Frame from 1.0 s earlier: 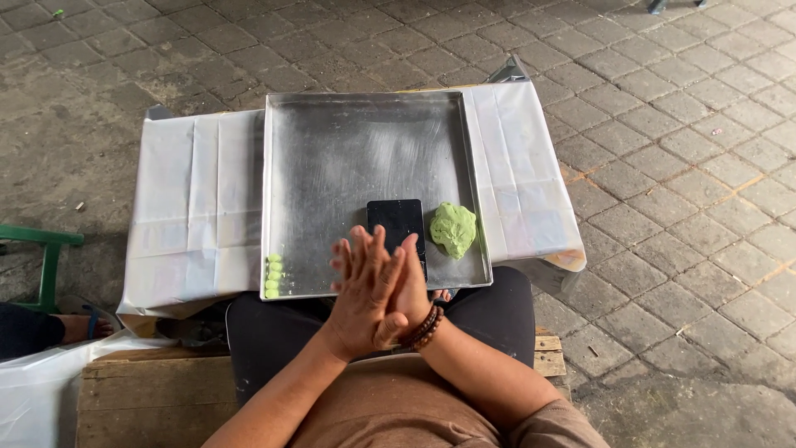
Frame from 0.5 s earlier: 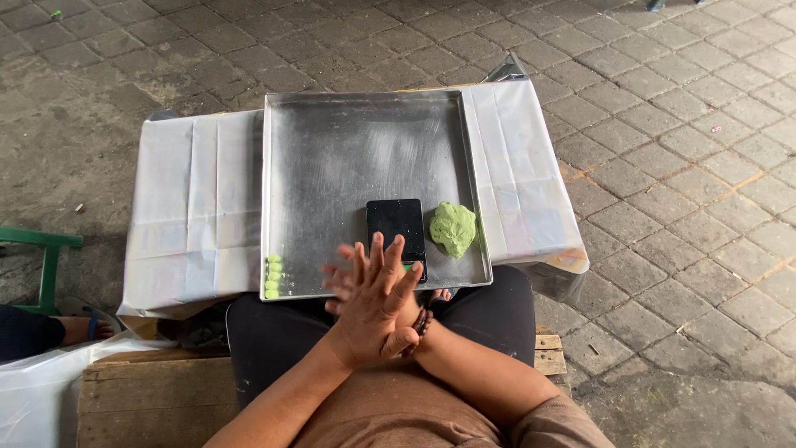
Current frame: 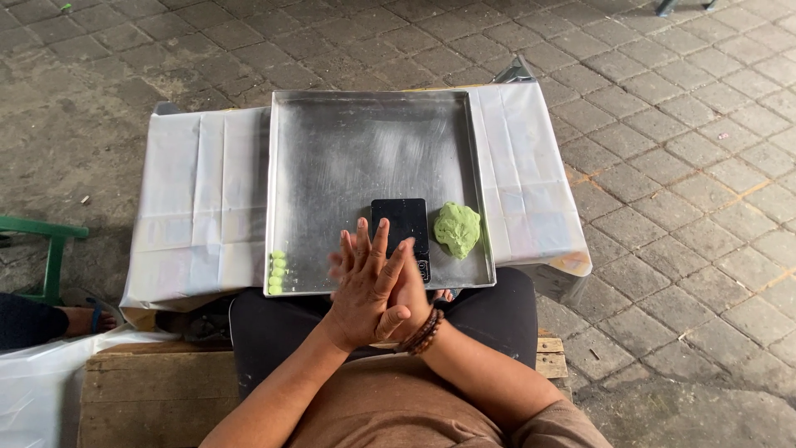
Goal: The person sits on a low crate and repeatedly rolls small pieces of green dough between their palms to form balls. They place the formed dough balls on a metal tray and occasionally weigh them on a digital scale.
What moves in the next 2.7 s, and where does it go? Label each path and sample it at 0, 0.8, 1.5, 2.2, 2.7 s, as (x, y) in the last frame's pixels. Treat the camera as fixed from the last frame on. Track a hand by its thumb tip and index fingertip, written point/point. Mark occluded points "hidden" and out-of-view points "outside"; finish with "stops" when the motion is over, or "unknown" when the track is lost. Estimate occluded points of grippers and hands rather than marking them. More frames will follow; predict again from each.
left hand: (415, 318)/(411, 246) (422, 334)/(419, 257) (419, 329)/(415, 254) stops

